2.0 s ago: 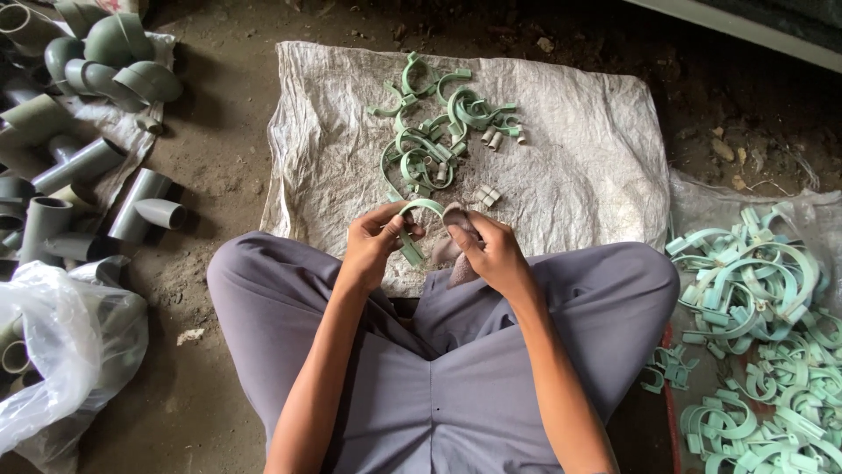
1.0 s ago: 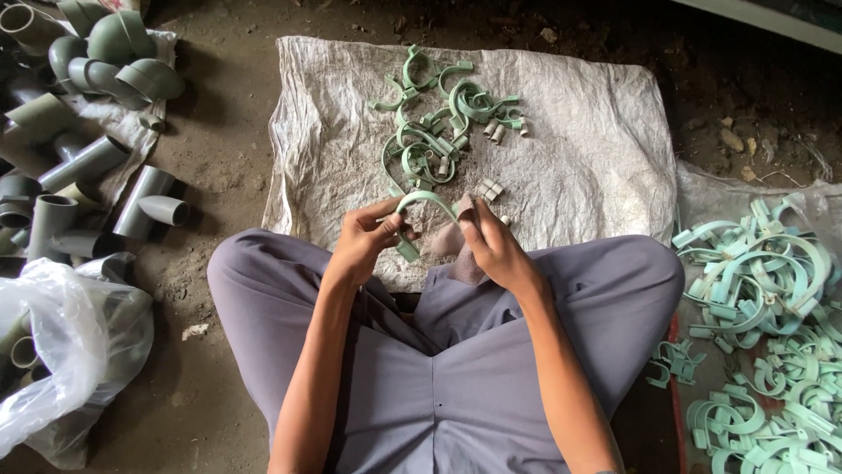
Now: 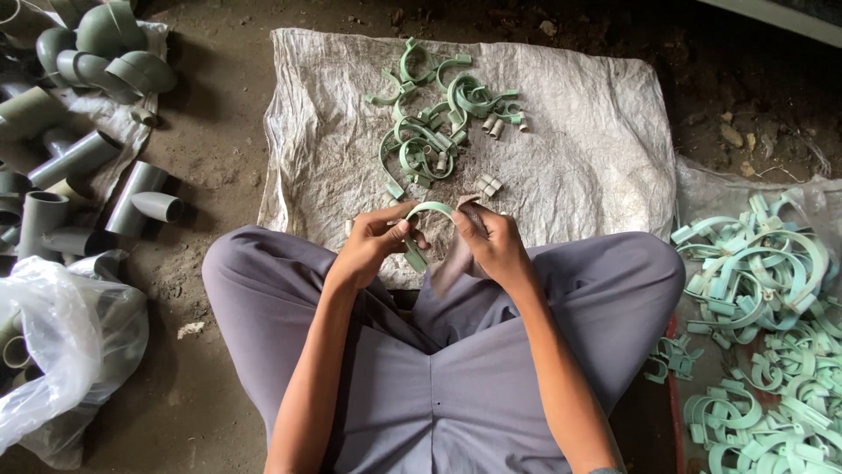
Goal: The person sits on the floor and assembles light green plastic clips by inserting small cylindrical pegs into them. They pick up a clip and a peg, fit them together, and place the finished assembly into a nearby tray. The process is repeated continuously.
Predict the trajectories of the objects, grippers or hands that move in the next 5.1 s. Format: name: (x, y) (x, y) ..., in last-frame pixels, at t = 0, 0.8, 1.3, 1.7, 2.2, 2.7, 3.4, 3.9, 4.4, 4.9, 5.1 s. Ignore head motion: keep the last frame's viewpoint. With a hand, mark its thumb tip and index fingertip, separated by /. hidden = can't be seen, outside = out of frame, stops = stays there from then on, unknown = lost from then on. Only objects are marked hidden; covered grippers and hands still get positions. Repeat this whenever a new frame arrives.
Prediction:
light green curved plastic clip: (429, 207) (432, 210) (428, 209) (421, 200) (444, 215) (437, 210) (435, 231) (432, 231) (433, 214) (406, 239) (413, 243)
small pinkish-brown cloth: (455, 253) (524, 215) (471, 192) (457, 191) (465, 192) (463, 222) (454, 242) (446, 235) (483, 223) (472, 199) (471, 195)
left hand: (412, 222)/(421, 202) (411, 221)/(415, 198) (423, 224)/(422, 200) (409, 219)/(410, 193) (427, 228)/(433, 210) (421, 222)/(426, 197) (444, 239)/(442, 218) (439, 239)/(442, 221) (427, 227)/(424, 207) (399, 206)/(423, 206) (412, 212)/(437, 221)
right hand: (455, 216)/(464, 242) (547, 184)/(545, 177) (450, 218)/(447, 185) (443, 214)/(437, 182) (467, 192)/(461, 173) (478, 191)/(470, 192) (454, 209)/(451, 205) (444, 211)/(448, 227) (518, 180)/(504, 188) (475, 189)/(465, 181) (473, 199)/(464, 182)

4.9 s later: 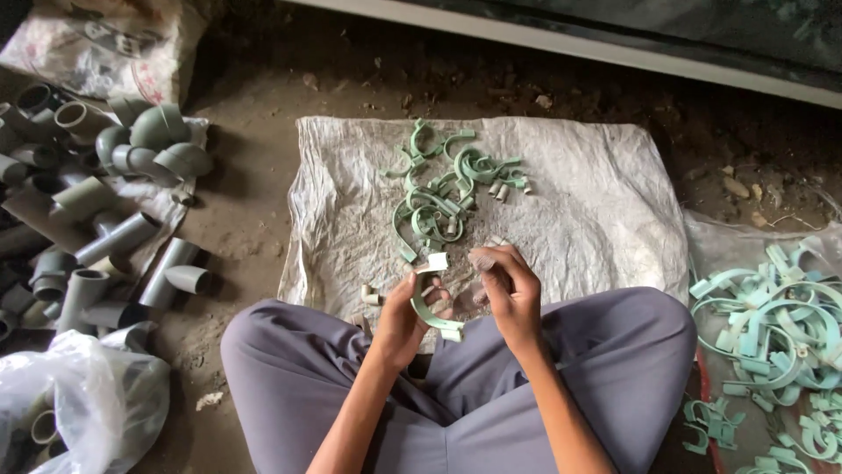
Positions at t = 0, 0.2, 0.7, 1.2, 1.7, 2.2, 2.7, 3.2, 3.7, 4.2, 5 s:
light green curved plastic clip: (421, 305) (428, 309) (444, 325) (475, 290) (472, 258) (465, 273) (462, 250) (464, 251) (456, 266) (466, 256) (463, 257)
small pinkish-brown cloth: (482, 267) (480, 264) (470, 281) (509, 264) (525, 256) (471, 254) (472, 307) (469, 329) (486, 305) (483, 280) (474, 303)
left hand: (414, 274)/(437, 272) (426, 279)/(451, 287) (450, 293)/(471, 307) (453, 294)/(471, 308) (436, 284)/(460, 297) (448, 289)/(464, 297) (448, 293)/(457, 273) (439, 291)/(452, 300) (441, 286)/(456, 291) stops
right hand: (484, 259)/(474, 251) (483, 268)/(473, 252) (460, 287)/(446, 271) (495, 271)/(491, 243) (544, 237)/(526, 226) (475, 259)/(471, 252) (457, 279)/(451, 276) (454, 278)/(441, 276) (473, 264)/(467, 256) (469, 275)/(478, 279) (462, 281)/(444, 283)

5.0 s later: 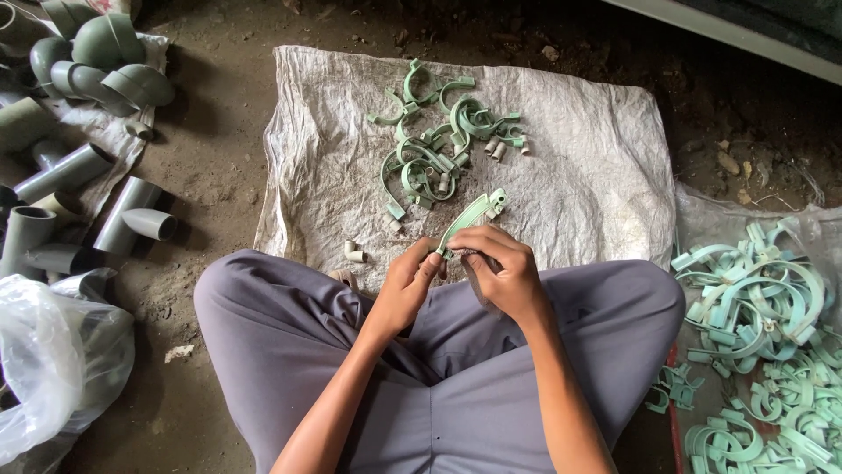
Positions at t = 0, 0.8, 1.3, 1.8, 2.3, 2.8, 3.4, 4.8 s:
light green curved plastic clip: (464, 219) (468, 221) (471, 224) (475, 227) (470, 222) (465, 230) (448, 228) (655, 397)
small pinkish-brown cloth: (476, 270) (463, 264) (461, 270) (461, 270) (460, 266) (470, 267) (435, 292) (551, 473)
left hand: (438, 252)/(451, 257) (444, 253)/(455, 255) (442, 257)/(451, 268) (441, 257)/(447, 271) (443, 252)/(444, 244) (449, 253)/(446, 272) (426, 255)/(430, 231) (412, 269)/(432, 239)
right hand: (464, 246)/(446, 247) (453, 244)/(450, 248) (470, 244)/(464, 268) (462, 251)/(467, 282) (466, 249)/(467, 269) (481, 236)/(463, 210) (429, 262)/(430, 234) (622, 428)/(591, 426)

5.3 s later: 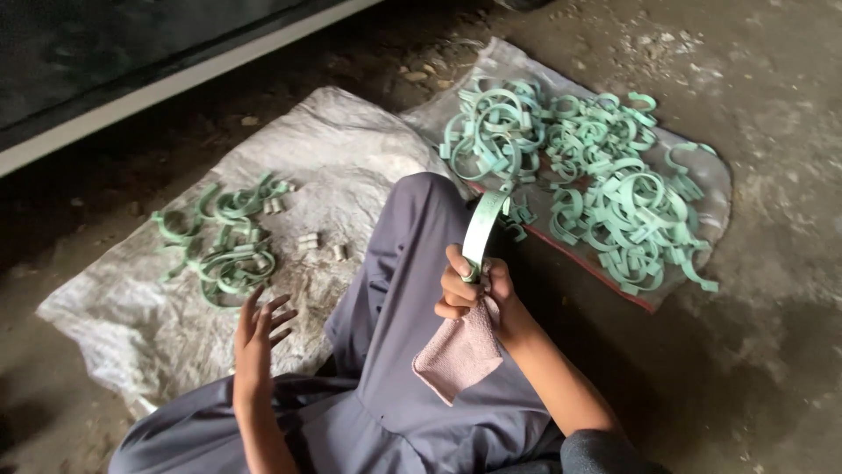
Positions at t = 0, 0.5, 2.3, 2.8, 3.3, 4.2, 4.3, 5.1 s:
light green curved plastic clip: (483, 224) (565, 188) hidden hidden hidden hidden hidden hidden
small pinkish-brown cloth: (458, 353) (519, 284) hidden (241, 244) hidden hidden hidden hidden
left hand: (265, 307)/(264, 286) (302, 302)/(299, 287) (311, 310)/(312, 296) (311, 308)/(307, 298) (307, 302)/(291, 288) (232, 286)/(230, 293) stops
right hand: (484, 266)/(471, 274) (552, 224)/(538, 221) unknown

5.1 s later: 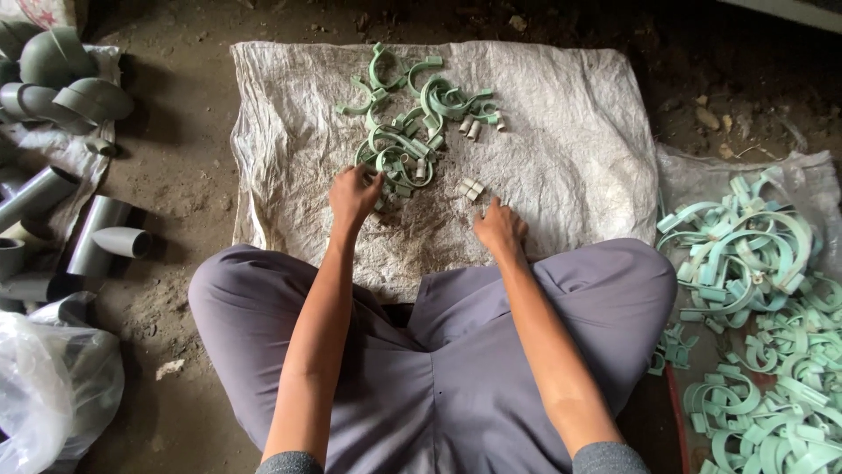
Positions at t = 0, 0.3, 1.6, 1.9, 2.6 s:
small pinkish-brown cloth: hidden hidden (482, 221) (481, 204) (467, 196)
light green curved plastic clip: (362, 159) (365, 155) (421, 186) (428, 172) (425, 172)
left hand: (387, 178)/(379, 178) (391, 176)/(382, 178) (407, 206)/(399, 199) (413, 187)/(408, 186) (407, 188)/(403, 183)
right hand: (476, 219)/(495, 209) (474, 222)/(488, 209) (490, 200)/(483, 172) (475, 184)/(476, 173) (474, 165)/(482, 150)

